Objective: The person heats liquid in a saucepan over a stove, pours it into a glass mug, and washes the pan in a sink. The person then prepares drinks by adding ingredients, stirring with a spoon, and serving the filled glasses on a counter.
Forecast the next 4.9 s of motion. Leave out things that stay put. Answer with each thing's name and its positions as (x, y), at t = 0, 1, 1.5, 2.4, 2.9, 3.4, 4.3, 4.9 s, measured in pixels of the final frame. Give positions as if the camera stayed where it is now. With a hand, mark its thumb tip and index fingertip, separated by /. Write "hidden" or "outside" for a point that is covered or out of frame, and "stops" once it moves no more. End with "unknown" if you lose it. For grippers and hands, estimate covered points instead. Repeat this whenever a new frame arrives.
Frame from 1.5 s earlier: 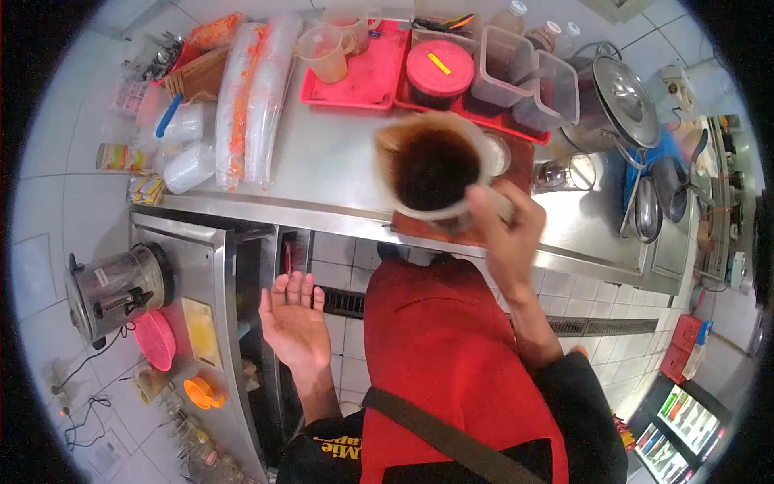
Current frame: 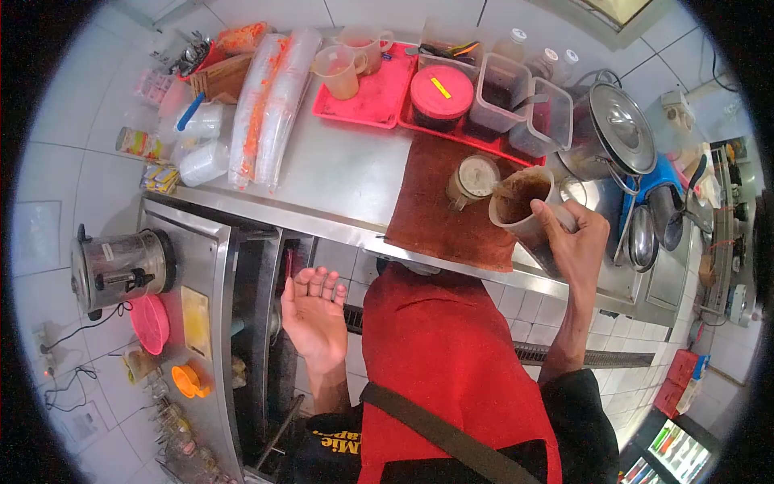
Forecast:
large stained plastic jug of dark tea: (527, 208) (356, 165) (329, 139) (329, 139) (329, 139) (329, 139) (329, 139) hidden
small translucent plastic measuring cup: (337, 71) (337, 71) (337, 71) (331, 63) (134, 140) (102, 297) (312, 340) (302, 360)
round steel water boiler lid: (81, 273) (65, 271) (77, 274) (81, 277) (66, 283) (103, 398) (414, 438) (447, 394)
left hand: (287, 283)/(309, 273) (74, 276)/(75, 271) (78, 279)/(76, 276) (71, 284)/(71, 284) (58, 296)/(58, 298) (100, 416)/(102, 417) (410, 445)/(417, 446) (448, 403)/(456, 402)
right hand: (537, 204)/(560, 227) (381, 159)/(392, 186) (370, 87)/(378, 84) (371, 56)/(372, 48) (174, 96)/(178, 73) (103, 262)/(95, 249) (297, 336)/(301, 328) (285, 355)/(294, 351)

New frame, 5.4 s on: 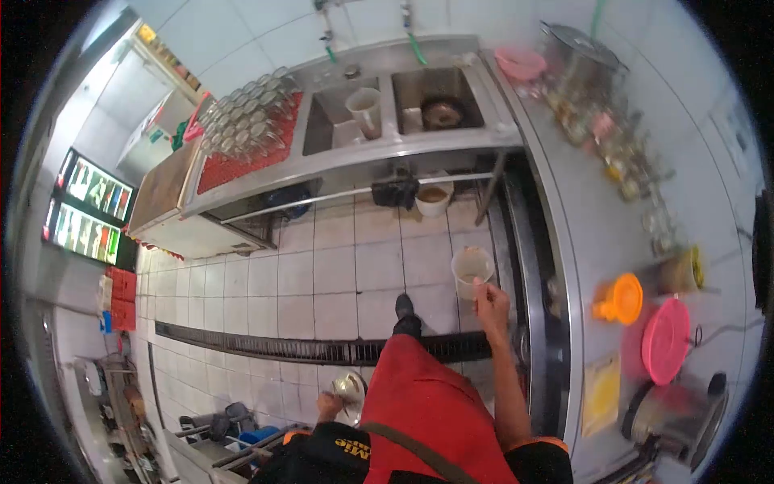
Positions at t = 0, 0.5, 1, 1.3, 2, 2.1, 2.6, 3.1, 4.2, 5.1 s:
small translucent plastic measuring cup: (473, 271) (408, 94) (401, 49) (398, 50) (438, 85) (436, 79) (437, 83) (433, 93) (378, 27) (389, 120)
round steel water boiler lid: (348, 392) (332, 367) (365, 331) (363, 326) (358, 317) (357, 316) (345, 318) (348, 320) hidden (298, 334)
blue tap handle: (405, 12) (405, 12) (406, 24) (407, 32) (409, 37) (409, 37) (409, 37) (409, 37) (413, 33) hidden
left hand: (340, 397)/(333, 399) (329, 367)/(323, 374) (362, 335)/(361, 346) (360, 325)/(359, 336) (358, 336)/(359, 345) stops
right hand: (478, 280)/(479, 299) (406, 73)/(420, 58) (396, 30)/(410, 23) (392, 40)/(396, 38) (438, 79)/(442, 90) (439, 77)/(442, 88) (441, 74)/(446, 87) (444, 94)/(445, 93) (402, 21)/(394, 25) (388, 126)/(381, 123)

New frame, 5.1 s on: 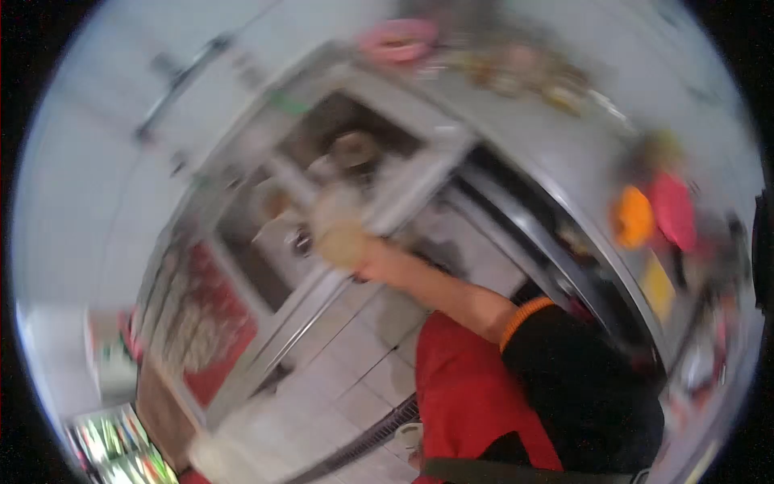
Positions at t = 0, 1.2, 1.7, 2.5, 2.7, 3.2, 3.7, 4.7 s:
small translucent plastic measuring cup: (339, 226) (744, 258) hidden (683, 466) outside outside outside outside
round steel water boiler lid: (409, 440) (711, 265) hidden (746, 265) (744, 262) (751, 284) (749, 304) (749, 304)
left hand: (401, 433)/(400, 439) (719, 267)/(723, 258) unknown
right hand: (340, 231)/(330, 234) (743, 259)/(742, 255) unknown

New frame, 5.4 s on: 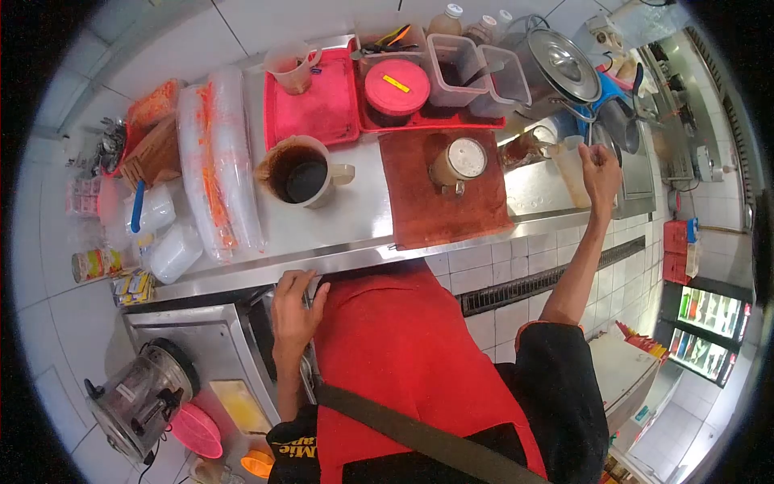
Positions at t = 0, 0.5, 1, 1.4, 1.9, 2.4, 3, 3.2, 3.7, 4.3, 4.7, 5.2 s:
large stained plastic jug of dark tea: (300, 173) (300, 173) (301, 175) (301, 176) (273, 178) (490, 177) (580, 183) (576, 185) (576, 183) (578, 186) (583, 188) (432, 168)
small translucent plastic measuring cup: (572, 171) (575, 168) (566, 182) (398, 158) (291, 97) stops
left hand: (324, 288)/(312, 272) (316, 233)/(266, 200) (328, 205)/(253, 154) (316, 194)/(285, 127) (309, 208)/(271, 112) (524, 214)/(552, 90) (374, 214)/(350, 161) (359, 222)/(335, 179) (365, 222)/(341, 178) (369, 228)/(348, 179) (363, 228)/(342, 180) (404, 219)/(398, 123)
right hand: (582, 143)/(590, 154) (581, 143)/(591, 152) (605, 196)/(594, 201) (430, 176)/(424, 179) (317, 113)/(319, 111) (545, 213)/(540, 222) (610, 171)/(603, 187) (599, 163)/(597, 181) (598, 158)/(599, 175) (599, 161)/(600, 179) (614, 177)/(609, 193) (511, 172)/(508, 170)

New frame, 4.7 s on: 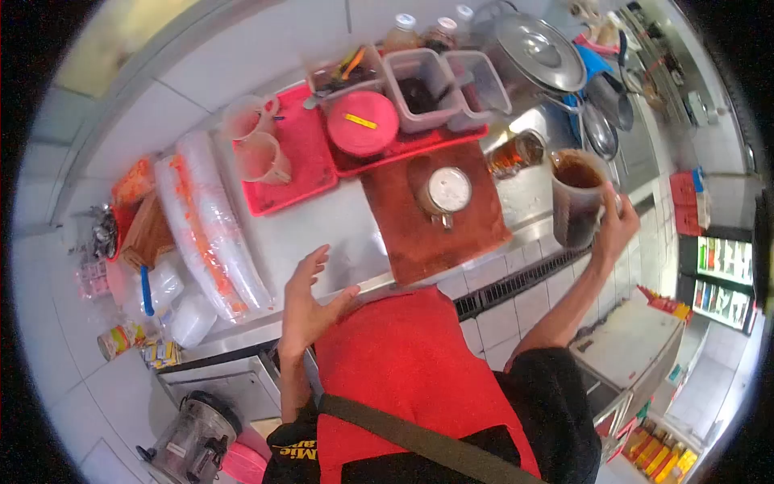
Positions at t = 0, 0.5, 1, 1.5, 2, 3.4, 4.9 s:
large stained plastic jug of dark tea: (578, 196) (397, 254) (263, 259) (255, 248) stops
long metal spoon: hidden hidden hidden (411, 53) (488, 190) (483, 208) (473, 208)
left hand: (355, 290)/(325, 246) (376, 322)/(342, 253) (272, 291)/(259, 284) (274, 291)/(215, 274) (274, 307)/(218, 303) (315, 300)/(286, 286) (326, 305)/(309, 292)
right hand: (610, 183)/(606, 199) (483, 248)/(483, 236) (368, 63)/(367, 49) (456, 41)/(453, 40) (525, 188)/(521, 180) (539, 217)/(531, 212) (493, 201)/(490, 197)

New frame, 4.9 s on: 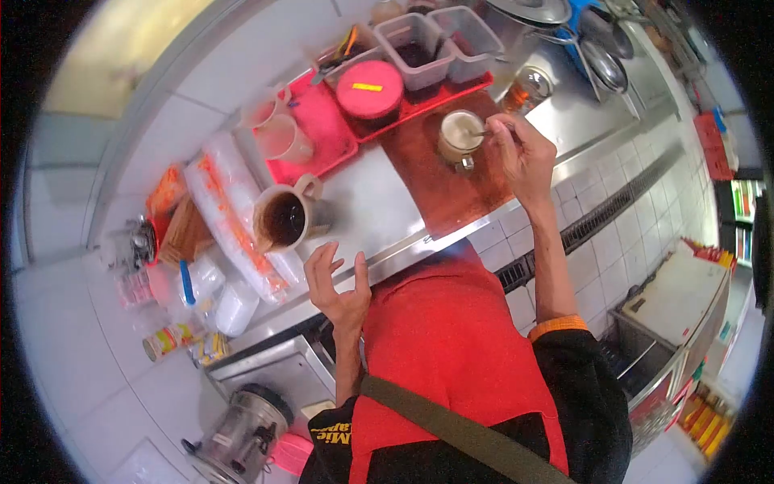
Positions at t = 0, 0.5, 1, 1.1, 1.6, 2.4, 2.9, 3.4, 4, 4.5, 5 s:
long metal spoon: (481, 133) (478, 134) (496, 126) (504, 127) (507, 123) (596, 192) hidden (359, 7) hidden hidden hidden
left hand: (356, 256)/(337, 242) (344, 272)/(323, 262) (342, 264)/(323, 254) (344, 261)/(327, 252) (358, 242)/(345, 229) (435, 178)/(559, 162) (416, 303)/(657, 276) (247, 296)/(278, 267) (139, 246)/(136, 243) (130, 229)/(131, 228) (303, 301)/(298, 293)
right hand: (498, 123)/(496, 120) (484, 118)/(481, 118) (525, 105)/(515, 104) (542, 106)/(532, 103) (560, 108)/(550, 103) outside unknown

